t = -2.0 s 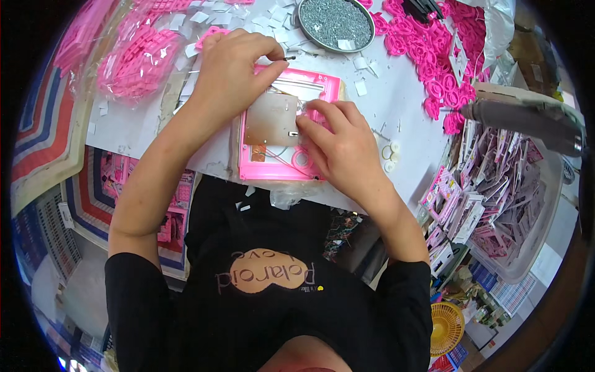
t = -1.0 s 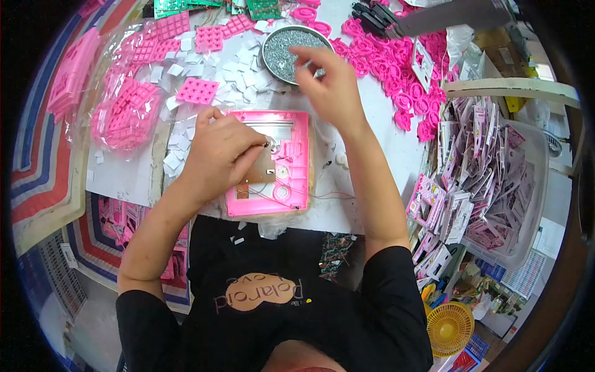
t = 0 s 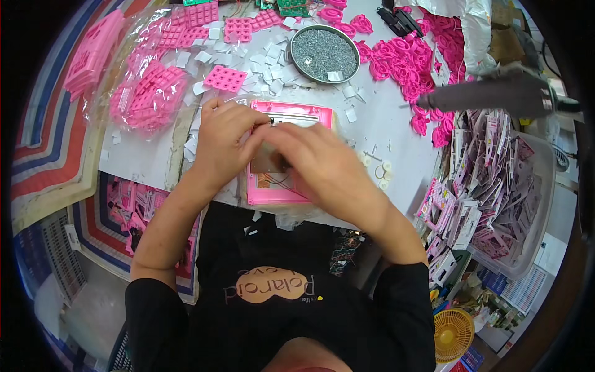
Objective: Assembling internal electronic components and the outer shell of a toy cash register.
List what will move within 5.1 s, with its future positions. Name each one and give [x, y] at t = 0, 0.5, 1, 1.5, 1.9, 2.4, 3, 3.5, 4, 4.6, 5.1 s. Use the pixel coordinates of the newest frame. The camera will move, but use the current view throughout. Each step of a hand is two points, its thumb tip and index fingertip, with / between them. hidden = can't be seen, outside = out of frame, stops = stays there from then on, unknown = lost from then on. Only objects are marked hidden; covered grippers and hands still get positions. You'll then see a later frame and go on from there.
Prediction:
black plastic mechanism module: hidden [292, 139] [294, 142] [281, 145] [278, 148] [280, 148] [299, 141] [299, 141] [299, 141] [284, 149] [284, 149]
gray electric screwdriver: [488, 97] [488, 97] [488, 97] [488, 97] [488, 97] [483, 89] [479, 83] [463, 113] [433, 188] [414, 163] [405, 161]
left hand: [265, 127]/[263, 124] [269, 133]/[268, 127] [269, 143]/[270, 134] [278, 132]/[273, 126] [277, 135]/[271, 133] [281, 132]/[273, 130] [328, 58]/[323, 57] [316, 120]/[320, 113] [294, 166]/[293, 155] [279, 168]/[274, 139] [280, 167]/[275, 139]
right hand: [296, 167]/[278, 133] [307, 157]/[304, 125] [305, 156]/[293, 133] [304, 157]/[293, 136] [303, 163]/[293, 138] [307, 164]/[295, 131] [465, 68]/[466, 52] [438, 124]/[430, 66] [365, 210]/[381, 157] [317, 151]/[331, 117] [296, 152]/[312, 123]

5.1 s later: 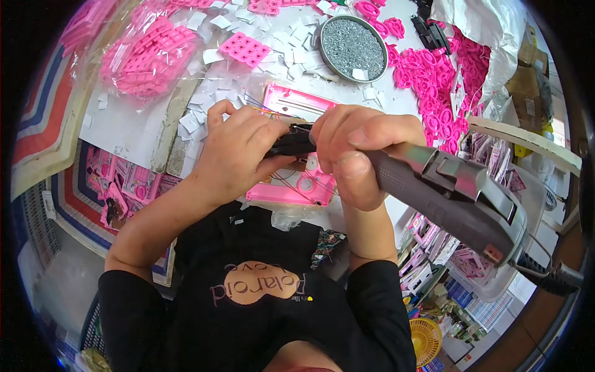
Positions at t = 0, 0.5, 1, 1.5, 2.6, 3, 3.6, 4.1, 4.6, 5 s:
black plastic mechanism module: [293, 142] [291, 142] [306, 139] [312, 115] [314, 109] [320, 110] stops
gray electric screwdriver: [430, 188] [430, 200] [471, 172] [513, 87] [513, 87] [513, 87] [499, 99] [487, 195] [480, 164] [442, 104]
left hand: [285, 160]/[287, 130] [287, 161]/[290, 131] [281, 158]/[290, 126] [288, 148]/[278, 96] [281, 148]/[295, 104] [329, 50]/[328, 45] [353, 47]/[343, 45] [319, 153]/[322, 145] [317, 124]/[318, 111] [308, 122]/[310, 111]
right hand: [329, 161]/[357, 133] [300, 159]/[329, 142] [392, 177]/[449, 83] [329, 116]/[324, 110] [324, 126]/[324, 106] [481, 115]/[460, 76] [458, 79]/[469, 53] [434, 176]/[458, 133] [406, 108]/[437, 97] [361, 76]/[373, 80]

